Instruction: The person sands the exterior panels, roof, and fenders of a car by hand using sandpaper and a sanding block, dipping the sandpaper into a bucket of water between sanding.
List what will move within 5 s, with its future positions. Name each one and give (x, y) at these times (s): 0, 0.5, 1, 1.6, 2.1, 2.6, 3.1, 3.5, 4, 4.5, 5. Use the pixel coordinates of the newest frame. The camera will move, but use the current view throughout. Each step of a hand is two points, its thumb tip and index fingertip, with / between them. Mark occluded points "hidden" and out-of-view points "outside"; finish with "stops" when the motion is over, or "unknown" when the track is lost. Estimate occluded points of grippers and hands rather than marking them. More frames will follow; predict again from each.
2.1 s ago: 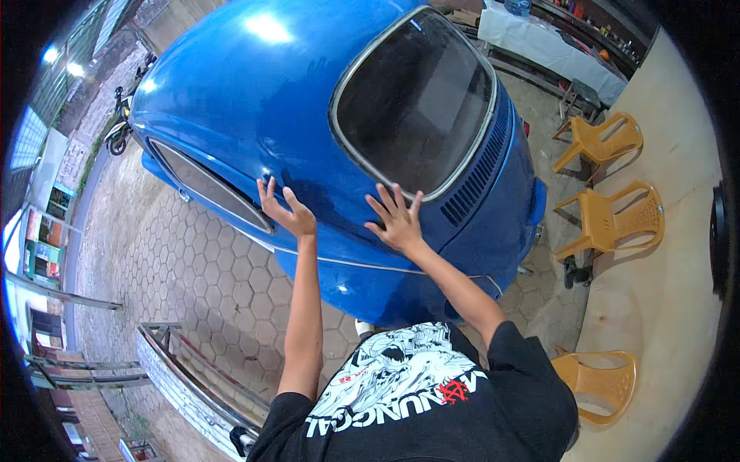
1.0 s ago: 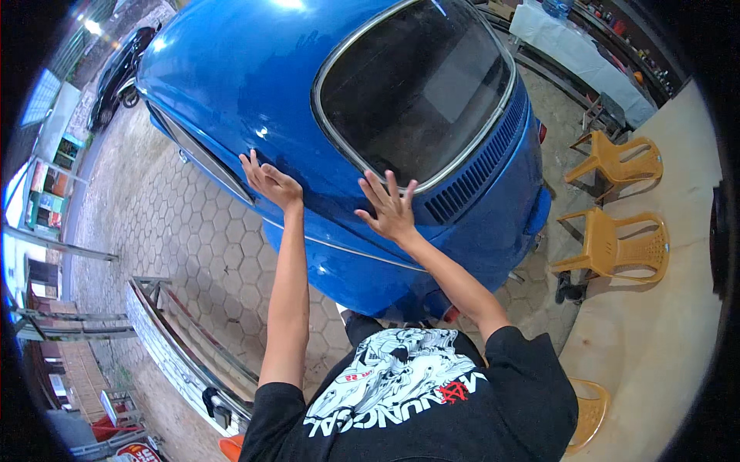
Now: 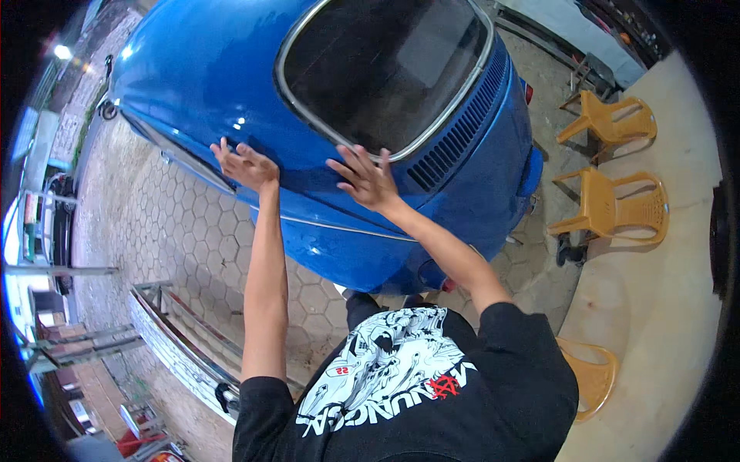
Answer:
small gray sandpaper piece: hidden hidden (289, 158) (225, 107) (359, 189) (328, 184) (381, 222) (402, 188) (358, 184) (364, 185) (427, 158)
left hand: (242, 145)/(226, 138) (225, 185)/(223, 173) (219, 136)/(207, 125) (221, 150)/(215, 128) (213, 149)/(207, 128) (235, 167)/(214, 153) (268, 162)/(246, 153) (266, 163)/(242, 152) (269, 162)/(244, 150) (273, 162)/(249, 150) unknown
right hand: (339, 181)/(330, 158) (218, 122)/(203, 106) (296, 153)/(273, 142) (230, 113)/(214, 92) (352, 193)/(371, 164) (315, 193)/(356, 158) (368, 226)/(422, 195) (387, 199)/(452, 167) (348, 188)/(410, 151) (354, 187)/(416, 154) (416, 152)/(486, 135)

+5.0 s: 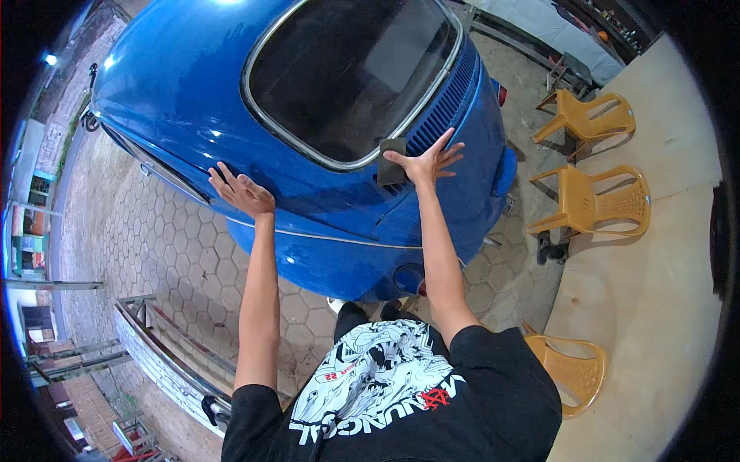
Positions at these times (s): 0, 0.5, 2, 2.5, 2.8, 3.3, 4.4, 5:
small gray sandpaper piece: (392, 162) (404, 156) (375, 200) (383, 204) (296, 150) (208, 130) hidden hidden
right hand: (380, 157)/(451, 134) (391, 152)/(463, 127) (358, 198)/(425, 185) (368, 203)/(437, 191) (286, 159)/(340, 107) (202, 112)/(188, 92) (212, 145)/(194, 128) (194, 140)/(177, 121)

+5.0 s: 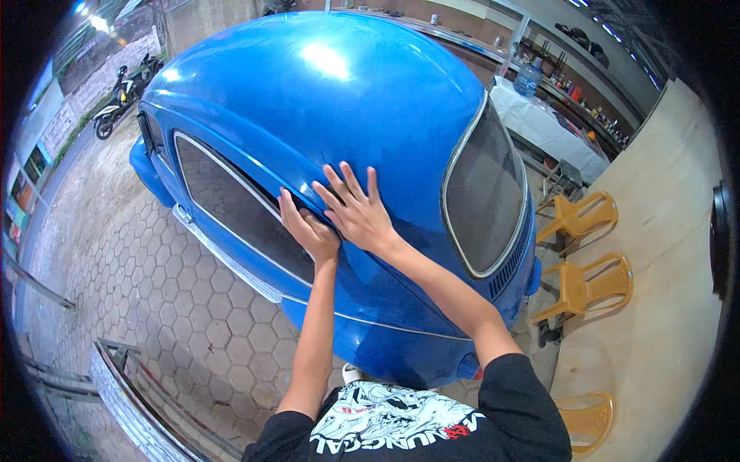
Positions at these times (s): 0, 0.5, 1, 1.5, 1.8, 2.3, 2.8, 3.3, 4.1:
small gray sandpaper piece: hidden (391, 171) (385, 182) (433, 122) (413, 119) (375, 117) (332, 214) hidden hidden
left hand: (304, 210)/(284, 193) (301, 191)/(279, 175) (309, 180)/(288, 164) (316, 185)/(299, 162) (303, 191)/(288, 165) (308, 194)/(293, 164) (287, 236)/(263, 186) (277, 235)/(261, 192) (279, 243)/(265, 198)
right hand: (325, 212)/(314, 183) (406, 150)/(413, 127) (388, 161)/(402, 135) (439, 107)/(452, 101) (348, 178)/(358, 146) (374, 103)/(386, 85) (321, 198)/(308, 169) (333, 220)/(323, 190) (324, 215)/(308, 188)

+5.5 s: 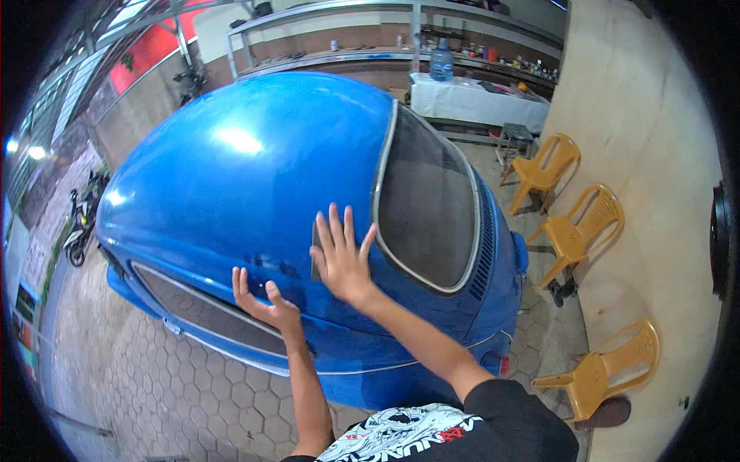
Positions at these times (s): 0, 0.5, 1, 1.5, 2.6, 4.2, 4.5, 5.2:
small gray sandpaper piece: (318, 252) (355, 153) (320, 254) (337, 238) (409, 315) outside outside hidden
left hand: (268, 282)/(243, 270) (268, 280)/(249, 268) (255, 291)/(245, 268) (251, 292)/(241, 271) (399, 322)/(394, 308) outside outside outside
right hand: (313, 242)/(323, 208) (357, 141)/(373, 130) (319, 242)/(321, 208) (337, 244)/(349, 215) (418, 310)/(399, 315) outside outside outside

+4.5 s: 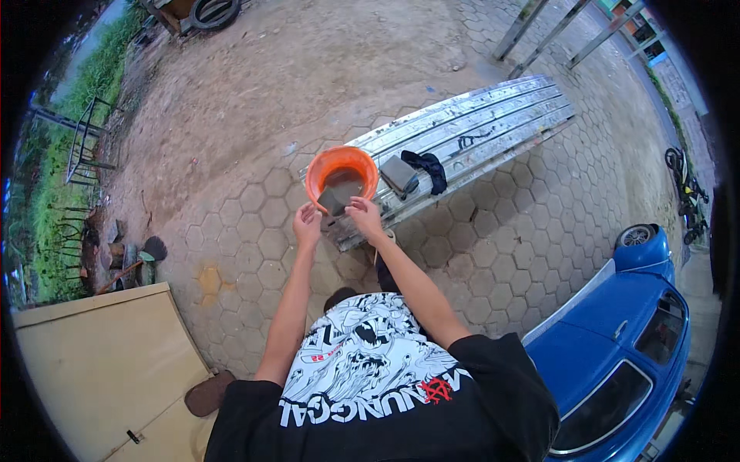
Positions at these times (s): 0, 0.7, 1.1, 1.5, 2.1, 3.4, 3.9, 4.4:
sanding block wrapped in gray sandpaper: (399, 174) (397, 183) (399, 179) (413, 199) (460, 339) (459, 451) (481, 438) (455, 435)
left hand: (317, 213)/(310, 204) (357, 214)/(355, 210) (362, 193)/(361, 188) (400, 175)/(405, 174) (455, 341)/(470, 332) (460, 438)/(464, 443) (479, 431)/(481, 437) (476, 423)/(472, 430)
right hand: (345, 209)/(348, 200) (402, 195)/(417, 193) (397, 193)/(410, 190) (419, 227)/(432, 217) (427, 345)/(453, 358) (458, 426)/(453, 446) (478, 425)/(467, 436) (459, 426)/(459, 434)

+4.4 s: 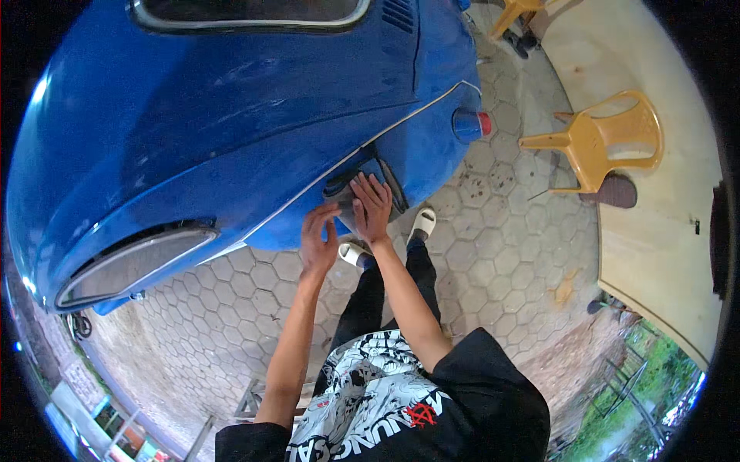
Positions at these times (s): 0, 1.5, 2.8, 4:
sanding block wrapped in gray sandpaper: (365, 193) (426, 141) (396, 173) (425, 171)
left hand: (332, 221)/(338, 209) (415, 147)/(422, 126) (386, 175)/(402, 158) (423, 167)/(423, 146)
right hand: (355, 199)/(354, 180) (422, 138)/(427, 115) (397, 170)/(408, 152) (422, 165)/(439, 154)

